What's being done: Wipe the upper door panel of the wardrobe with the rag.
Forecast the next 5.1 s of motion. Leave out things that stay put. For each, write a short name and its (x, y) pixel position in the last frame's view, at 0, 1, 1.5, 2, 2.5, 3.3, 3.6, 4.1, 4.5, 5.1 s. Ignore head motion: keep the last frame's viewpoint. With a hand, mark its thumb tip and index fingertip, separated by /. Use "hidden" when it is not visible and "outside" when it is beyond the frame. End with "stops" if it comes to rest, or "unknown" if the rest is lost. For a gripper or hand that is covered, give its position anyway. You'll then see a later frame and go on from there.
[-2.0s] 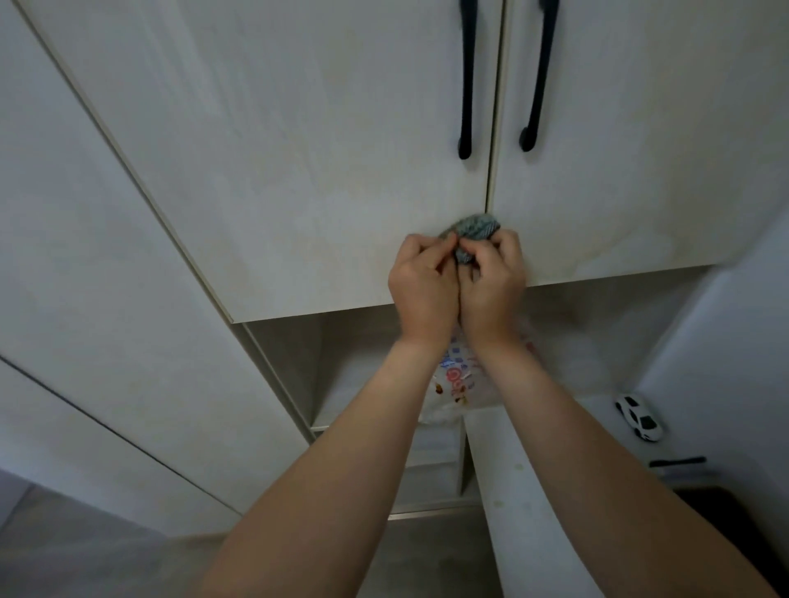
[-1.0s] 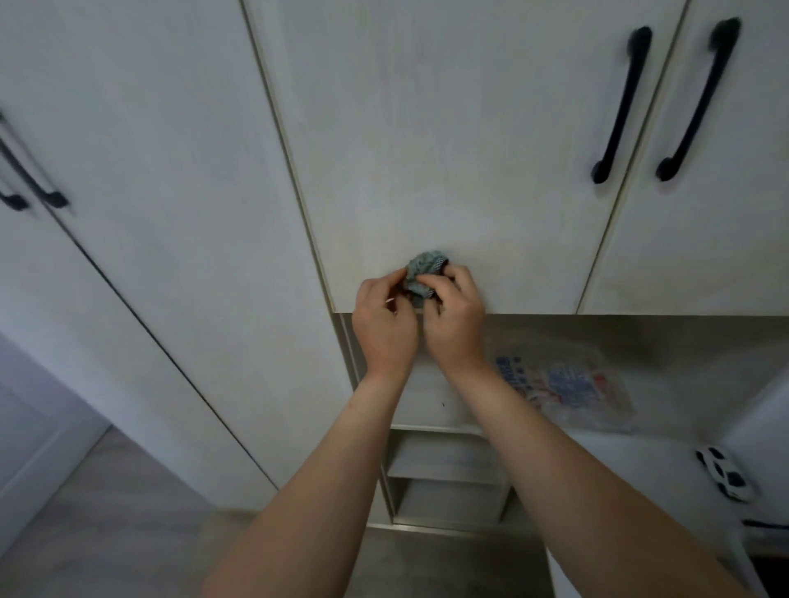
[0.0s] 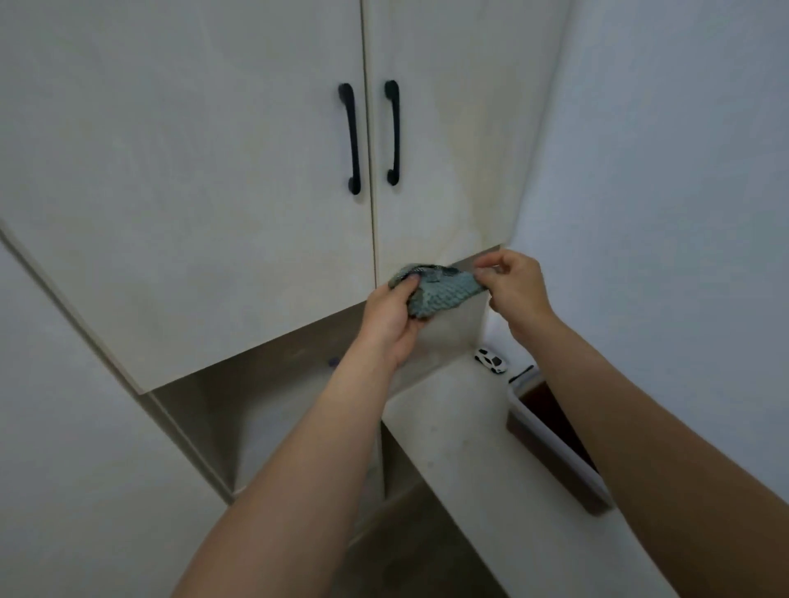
gray-green rag: (438, 289) (537, 89) outside outside outside outside outside outside outside outside
left hand: (420, 279)/(431, 278) (524, 77)/(524, 80) outside outside outside outside outside outside outside outside
right hand: (477, 271)/(474, 266) (559, 80)/(558, 80) outside outside outside outside outside outside outside outside

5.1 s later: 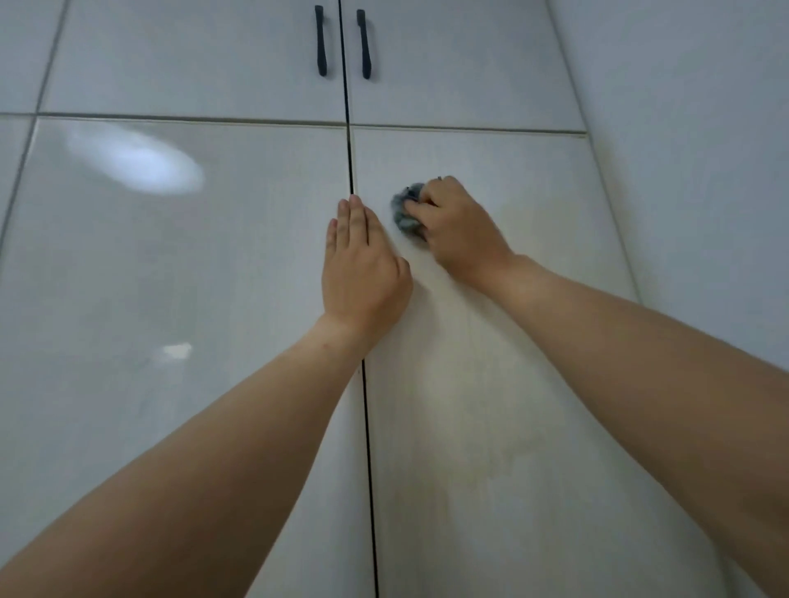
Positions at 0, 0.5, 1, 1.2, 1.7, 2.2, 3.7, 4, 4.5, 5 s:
gray-green rag: (409, 208) (478, 198) (588, 189) (455, 235) (387, 228) (379, 257) (512, 264) (381, 306) (389, 302) (541, 275)
left hand: (385, 258)/(358, 205) (387, 258)/(359, 205) (389, 257)/(361, 207) (388, 258)/(360, 206) (348, 279)/(337, 230) (332, 275)/(328, 237) (389, 315)/(365, 254) (348, 334)/(333, 279) (351, 333)/(335, 282) (423, 342)/(384, 293)
right hand: (425, 223)/(423, 215) (496, 208)/(485, 192) (605, 223)/(614, 175) (499, 258)/(464, 221) (391, 235)/(386, 220) (398, 274)/(379, 252) (515, 268)/(514, 247) (398, 314)/(390, 292) (398, 310)/(397, 297) (544, 302)/(541, 289)

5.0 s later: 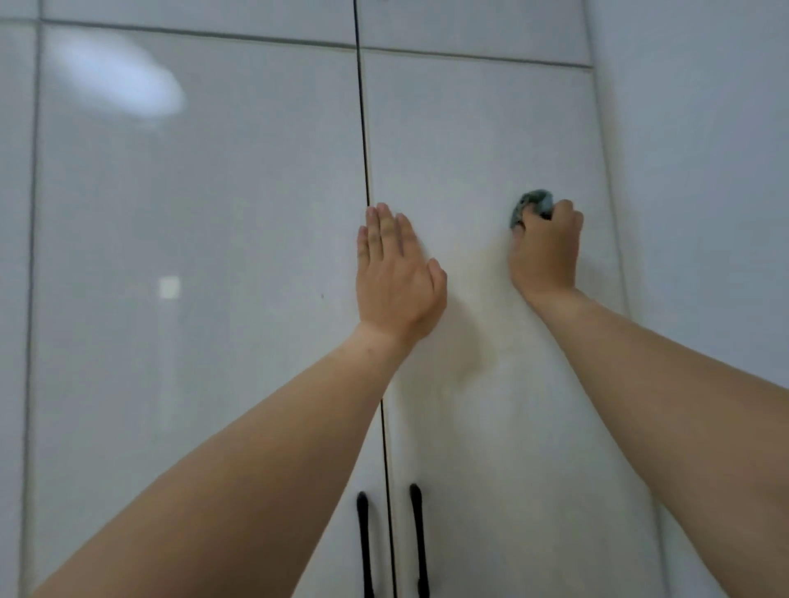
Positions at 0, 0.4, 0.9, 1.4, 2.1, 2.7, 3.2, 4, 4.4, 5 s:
gray-green rag: (533, 207) (573, 208) (477, 278) (346, 266) (421, 384) (559, 276) (469, 362) (535, 362) (437, 434) (407, 440)
left hand: (427, 261)/(393, 218) (436, 274)/(404, 229) (437, 274)/(404, 228) (299, 300)/(290, 255) (387, 352)/(382, 306) (407, 362)/(391, 312) (445, 369)/(407, 313) (440, 372)/(409, 315) (392, 421)/(379, 360) (369, 426)/(363, 376)
right hand: (533, 231)/(532, 220) (569, 234)/(567, 211) (496, 287)/(490, 274) (353, 279)/(344, 257) (425, 390)/(431, 393) (563, 303)/(557, 284) (493, 370)/(481, 358) (547, 383)/(542, 369) (462, 436)/(448, 430) (425, 438)/(417, 436)

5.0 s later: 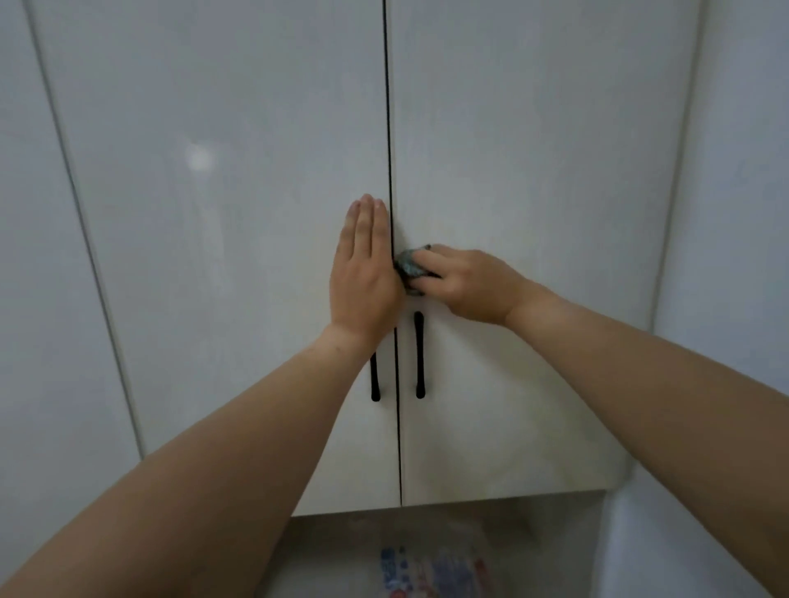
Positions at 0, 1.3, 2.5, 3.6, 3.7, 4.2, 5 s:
gray-green rag: (413, 270) (660, 212) (469, 353) (498, 364) (556, 316) (632, 325) (542, 373)
left hand: (377, 253)/(372, 206) (501, 264)/(498, 202) (436, 356)/(425, 303) (481, 360)/(436, 306) (479, 362)/(435, 306) (474, 363)/(435, 305) (422, 388)/(424, 329)
right hand: (429, 269)/(422, 269) (653, 232)/(667, 220) (485, 354)/(478, 352) (514, 375)/(506, 370) (572, 332)/(566, 321) (631, 348)/(640, 338) (547, 394)/(544, 386)

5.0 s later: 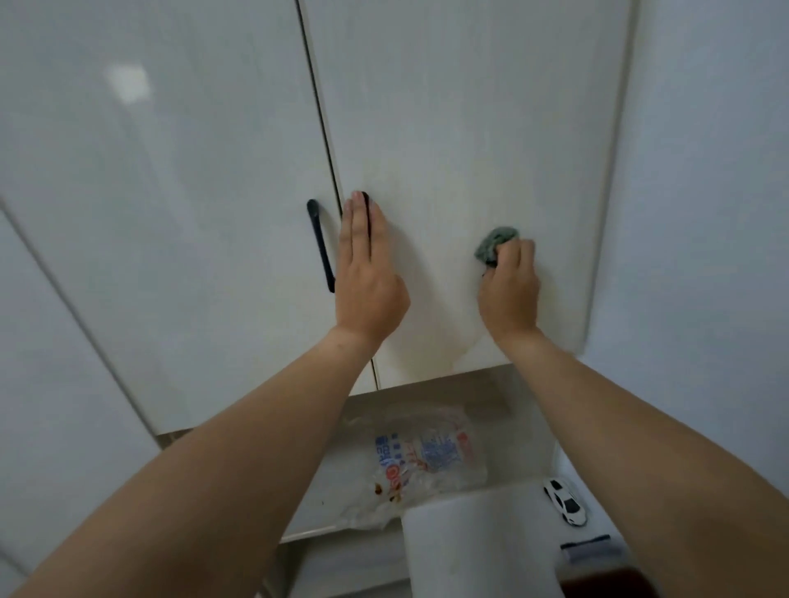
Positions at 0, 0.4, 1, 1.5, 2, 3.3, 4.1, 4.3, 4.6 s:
gray-green rag: (496, 244) (335, 185) (367, 371) (400, 385) (425, 286) (468, 228) (504, 205) (514, 258) (507, 355)
left hand: (373, 269)/(367, 207) (315, 224)/(310, 194) (359, 378)/(361, 370) (391, 392)/(399, 393) (415, 300)/(419, 302) (452, 247)/(459, 244) (481, 223)/(492, 228) (493, 274)/(501, 281) (491, 360)/(496, 367)
right hand: (501, 264)/(499, 257) (350, 199)/(350, 198) (381, 382)/(380, 378) (410, 398)/(413, 398) (433, 292)/(437, 302) (476, 244)/(469, 237) (508, 226)/(501, 222) (524, 274)/(523, 279) (509, 371)/(509, 373)

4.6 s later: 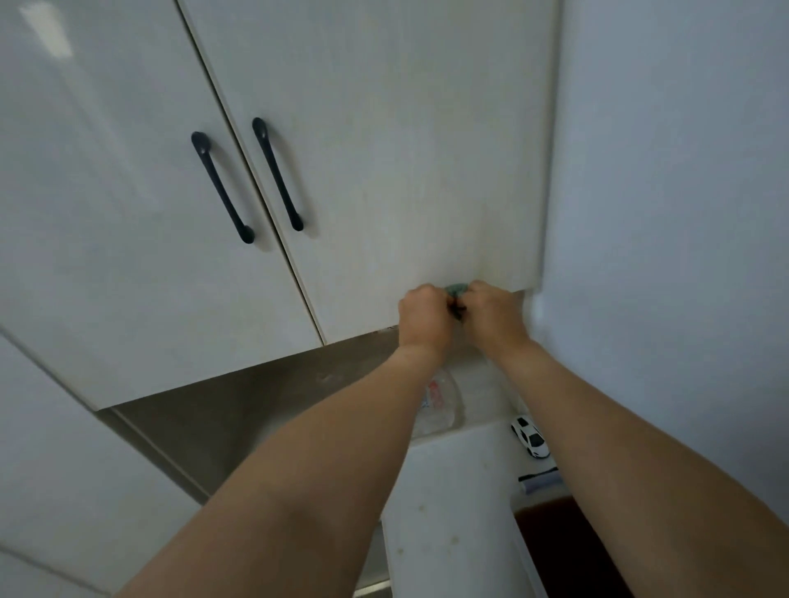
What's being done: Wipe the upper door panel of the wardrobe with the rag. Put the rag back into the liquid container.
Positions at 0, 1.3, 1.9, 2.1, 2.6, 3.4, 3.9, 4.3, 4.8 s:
gray-green rag: (457, 297) (474, 122) (497, 259) (488, 136) (527, 272) (523, 263) (487, 335) (473, 376) (550, 454)
left hand: (439, 304)/(447, 311) (459, 145)/(467, 152) (482, 273)/(494, 264) (480, 150)/(491, 149) (518, 280)/(528, 278) (502, 282)/(522, 268) (462, 344)/(462, 343) (455, 350)/(455, 350) (536, 389)/(567, 405)
right hand: (460, 314)/(460, 316) (481, 146)/(474, 147) (494, 278)/(490, 272) (484, 154)/(472, 143) (523, 293)/(526, 286) (528, 271)/(518, 265) (511, 321)/(510, 301) (512, 320)/(509, 346) (585, 399)/(665, 420)

